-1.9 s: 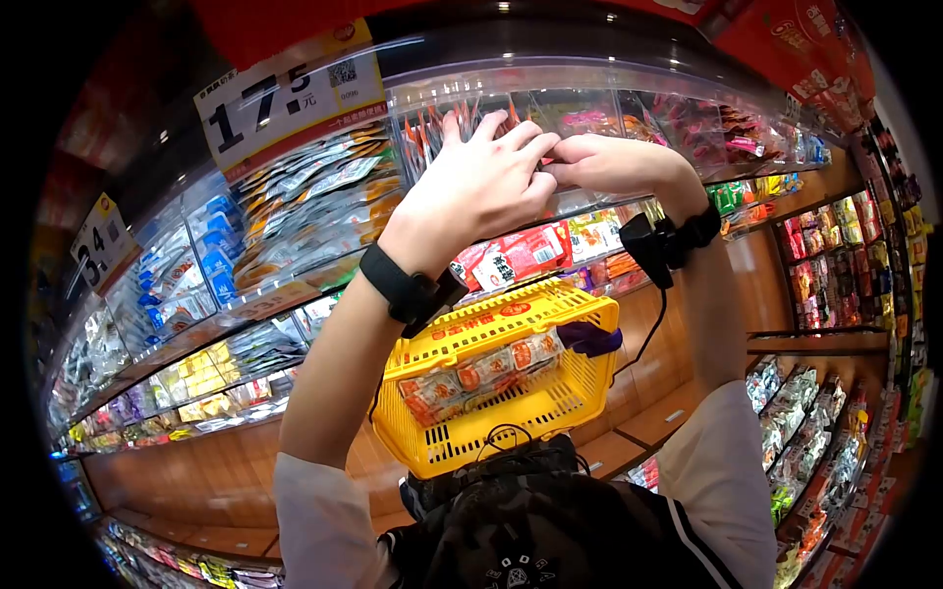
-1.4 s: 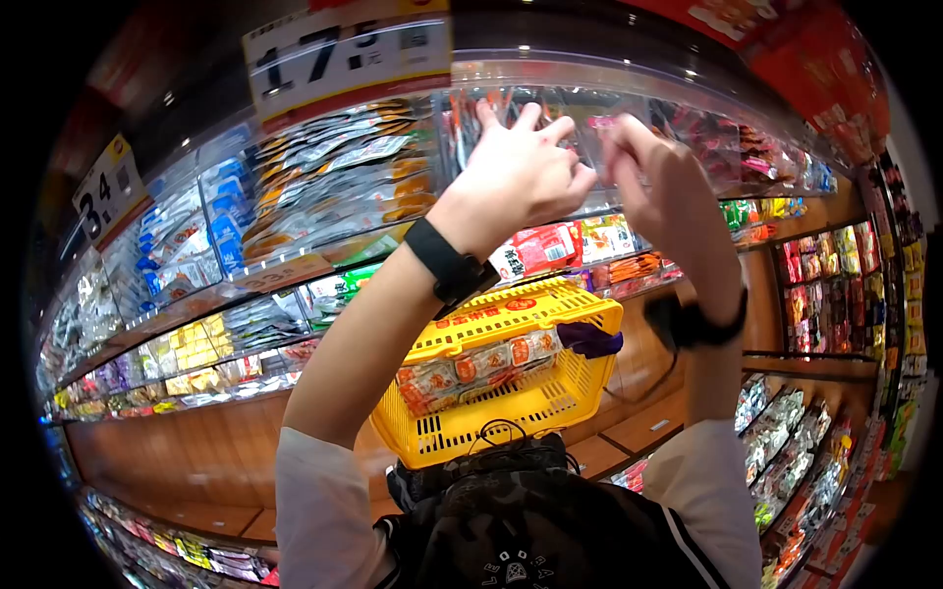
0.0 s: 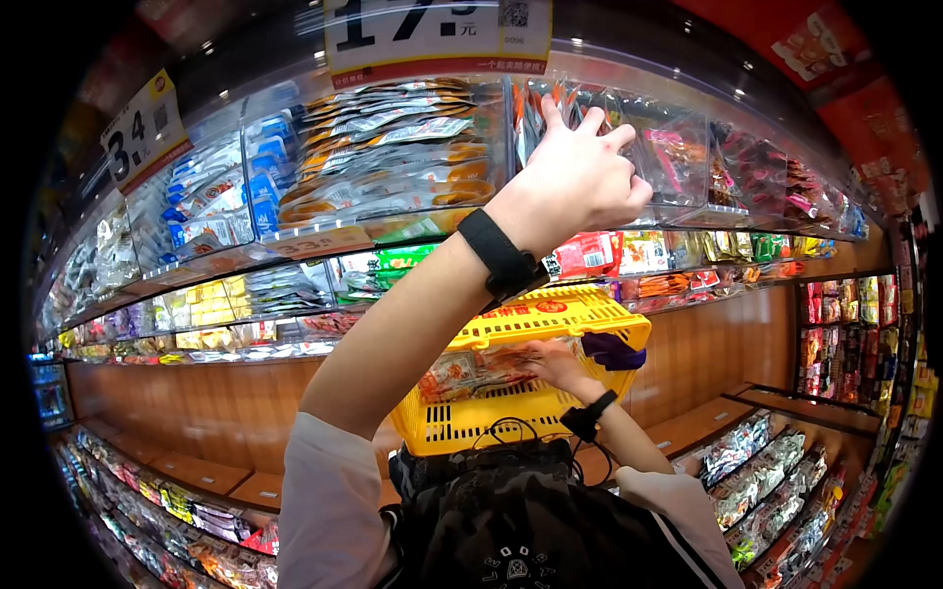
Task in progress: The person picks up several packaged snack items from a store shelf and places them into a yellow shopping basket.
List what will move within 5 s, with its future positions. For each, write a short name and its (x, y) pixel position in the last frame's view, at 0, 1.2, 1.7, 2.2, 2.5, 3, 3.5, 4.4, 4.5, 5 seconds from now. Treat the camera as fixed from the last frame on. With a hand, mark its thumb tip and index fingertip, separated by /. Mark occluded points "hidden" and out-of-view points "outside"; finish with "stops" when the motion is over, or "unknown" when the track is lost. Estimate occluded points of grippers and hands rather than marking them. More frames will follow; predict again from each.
bunch of orange and white snack packets: (516, 358) (670, 153) (627, 138) (635, 169) hidden hidden hidden hidden hidden hidden
orange and white snack packet: hidden (576, 357) (576, 357) (576, 357) (576, 357) (543, 362) (563, 352) (652, 150) (641, 156) hidden
left hand: (618, 182)/(602, 173) (623, 182)/(615, 162) (631, 176)/(622, 153) (651, 179)/(653, 132) (650, 192)/(646, 152) (650, 195)/(633, 168) (666, 188)/(640, 168) (646, 183)/(639, 137) (647, 180)/(642, 125) (649, 193)/(640, 177)
right hand: (522, 363)/(522, 343) (693, 96)/(705, 114) (636, 148)/(642, 129) (639, 161)/(638, 161) (670, 175)/(671, 176) (557, 366)/(542, 344) (571, 366)/(563, 352) (652, 158)/(652, 141) (647, 163)/(646, 141) (689, 209)/(679, 193)

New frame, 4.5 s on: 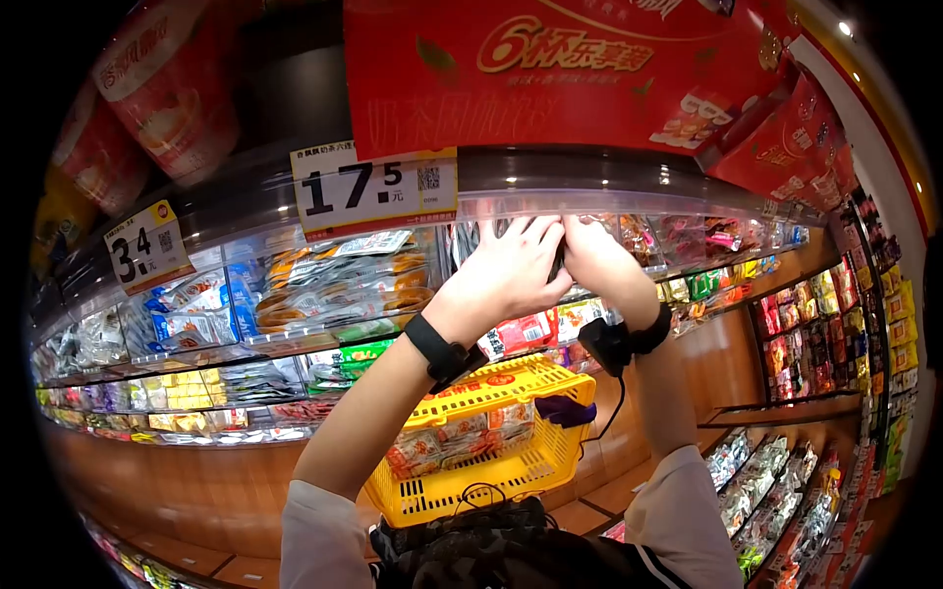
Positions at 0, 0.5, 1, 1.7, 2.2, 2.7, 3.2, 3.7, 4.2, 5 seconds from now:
orange and white snack packet: hidden hidden (505, 417) (631, 389) (572, 230) (567, 236) hidden hidden hidden hidden
orange and white snack packet: hidden hidden hidden hidden hidden hidden hidden hidden (476, 423) (607, 416)
left hand: (564, 262)/(557, 213) (567, 273)/(560, 258) (565, 271)/(554, 259) (564, 276)/(558, 259) (566, 275)/(555, 256) (572, 265)/(561, 221) (571, 270)/(579, 233) (569, 269)/(572, 238) (571, 270)/(574, 238) (575, 269)/(585, 243)
right hand: (567, 242)/(566, 221) (597, 285)/(587, 273) (508, 422)/(509, 405) (636, 351)/(618, 318) (582, 211)/(587, 206) (574, 239)/(571, 226) (606, 269)/(595, 269) (470, 423)/(466, 415) (473, 423)/(466, 415) (628, 388)/(631, 374)

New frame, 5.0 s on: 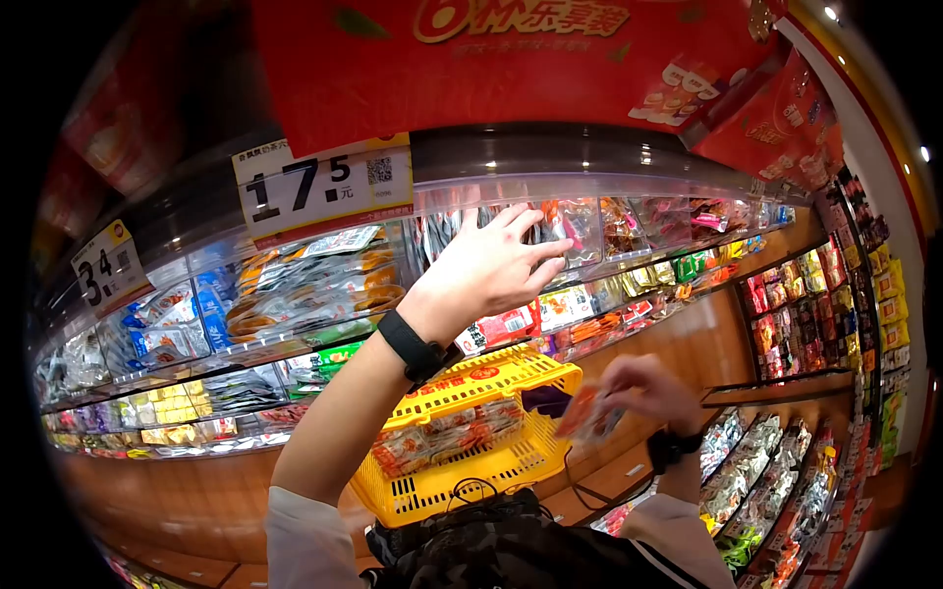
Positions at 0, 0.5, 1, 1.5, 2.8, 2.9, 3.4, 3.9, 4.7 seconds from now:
orange and white snack packet: (592, 412) (586, 235) (558, 224) hidden hidden hidden hidden hidden hidden
row of orange and silver snack packets: (451, 230) (451, 230) (451, 230) (489, 245) (492, 249) (489, 248) (487, 248) (480, 243) (473, 236)
left hand: (552, 262)/(562, 234) (554, 262)/(549, 237) (554, 264)/(547, 232) (506, 346)/(528, 314) (488, 395)/(519, 370) (487, 396)/(518, 372) (476, 412)/(508, 391) (487, 407)/(514, 385) (490, 289)/(456, 285)
right hand: (614, 382)/(616, 368) (597, 196)/(604, 180) (569, 225)/(570, 218) (469, 183)/(457, 172) (497, 191)/(486, 176) (498, 194)/(486, 172) (530, 219)/(547, 189) (479, 229)/(543, 184) (487, 263)/(510, 186)

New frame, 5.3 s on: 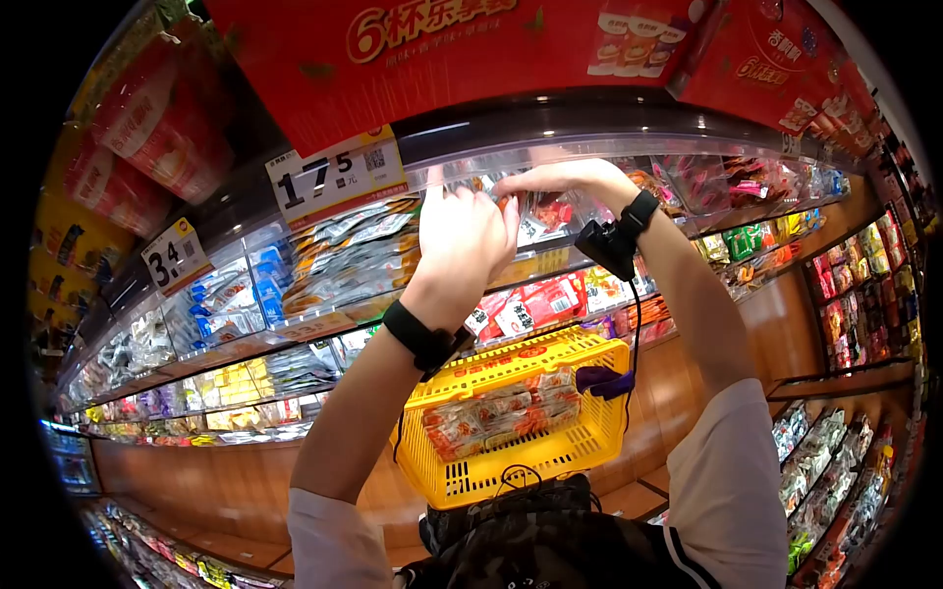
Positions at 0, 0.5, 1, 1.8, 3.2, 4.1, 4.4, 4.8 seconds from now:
row of orange and silver snack packets: (477, 188) (492, 190) (475, 197) (479, 189) (457, 180) (486, 199) (466, 200) (467, 202)
bunch of orange and white snack packets: hidden hidden hidden hidden (557, 399) (618, 400) (629, 238) (567, 182)
left hand: (511, 198)/(469, 202) (503, 212)/(476, 197) (511, 235)/(497, 240) (505, 211)/(482, 206) (537, 202)/(535, 186) (562, 213)/(566, 188) (545, 215)/(547, 191) (544, 198)/(522, 161)
right hand: (496, 182)/(504, 200) (517, 222)/(521, 143) (511, 212)/(515, 142) (511, 177)/(515, 178) (559, 418)/(550, 405) (633, 407)/(621, 381) (624, 231)/(631, 208) (555, 145)/(554, 134)

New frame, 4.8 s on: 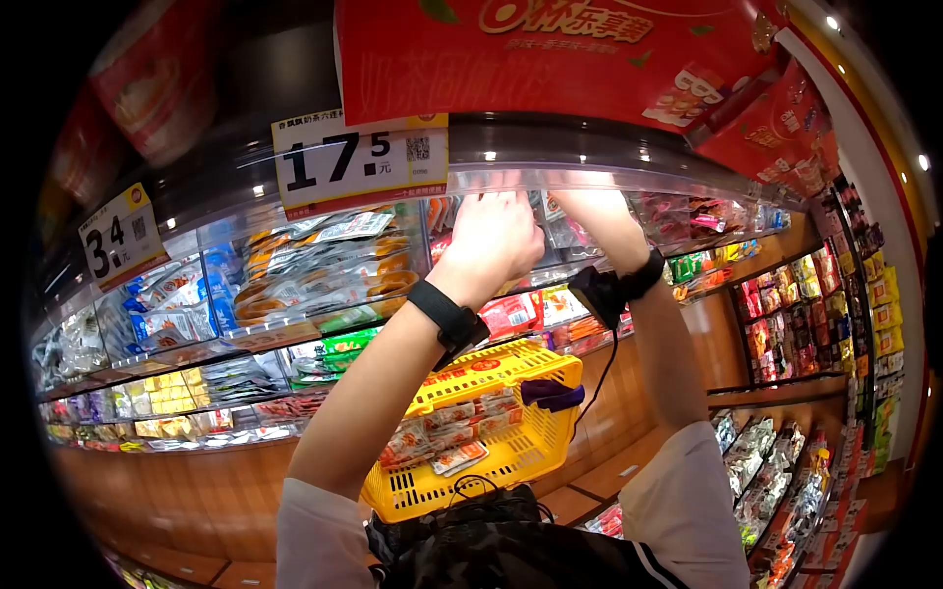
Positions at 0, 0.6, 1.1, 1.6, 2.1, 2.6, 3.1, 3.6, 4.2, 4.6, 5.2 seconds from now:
row of orange and silver snack packets: (449, 211) (445, 213) (445, 210) (452, 206) (466, 193) (455, 198) (444, 214) stops
orange and white snack packet: (460, 458) (460, 458) (460, 458) (460, 458) (460, 458) (455, 459) (510, 444) (593, 215) (533, 202) hidden hidden
left hand: (531, 217)/(512, 176) (527, 220)/(509, 188) (527, 216)/(512, 179) (524, 220)/(524, 172) (529, 225)/(533, 180) (531, 225)/(537, 181) (525, 220)/(516, 184) (525, 226)/(520, 197) (525, 222)/(512, 183) (523, 219)/(512, 172) (517, 220)/(519, 169)
right hand: (547, 166)/(547, 154) (516, 179)/(516, 176) (523, 194)/(515, 156) (548, 189)/(545, 155) (504, 423)/(502, 417) (463, 471)/(451, 447) (508, 443)/(500, 437) (597, 188)/(596, 185) (523, 175)/(518, 170) (522, 157)/(519, 148) (546, 176)/(549, 155)

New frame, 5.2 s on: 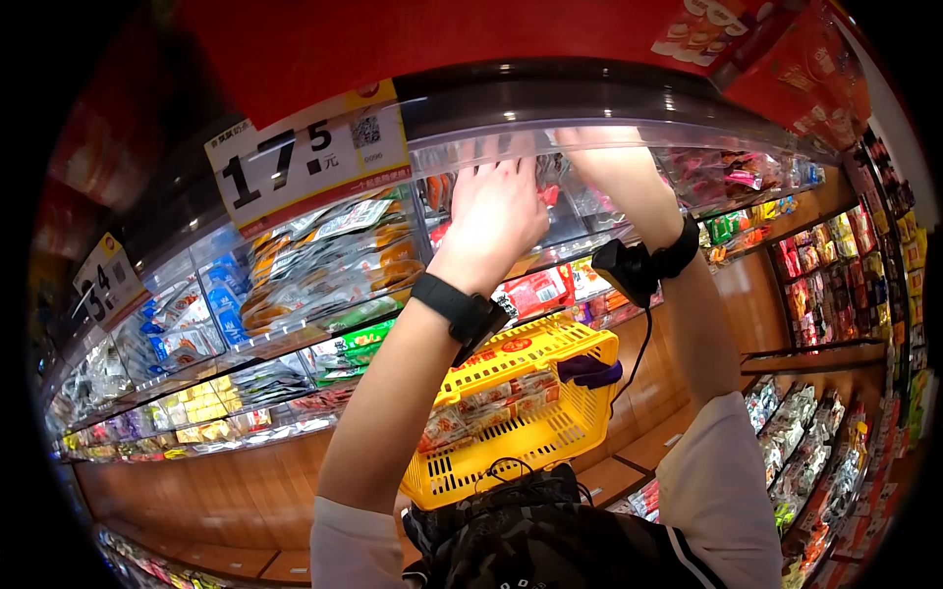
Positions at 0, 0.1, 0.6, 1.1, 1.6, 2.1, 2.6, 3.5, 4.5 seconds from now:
row of orange and silver snack packets: (445, 188) (446, 187) (446, 193) (440, 194) (450, 188) (453, 180) (453, 181) (486, 185) (466, 198)
left hand: (531, 190)/(526, 134) (529, 192)/(524, 136) (531, 181)/(524, 167) (540, 171)/(536, 151) (546, 195)/(558, 160) (538, 198)/(547, 156) (540, 192)/(550, 158) (525, 279)/(542, 225) (498, 295)/(528, 245)
right hand: (557, 139)/(556, 115) (541, 133)/(543, 120) (540, 134)/(537, 126) (576, 133)/(559, 111) (570, 139)/(553, 116) (557, 138)/(549, 128) (569, 154)/(555, 135) (554, 145)/(548, 138) (492, 220)/(469, 151)

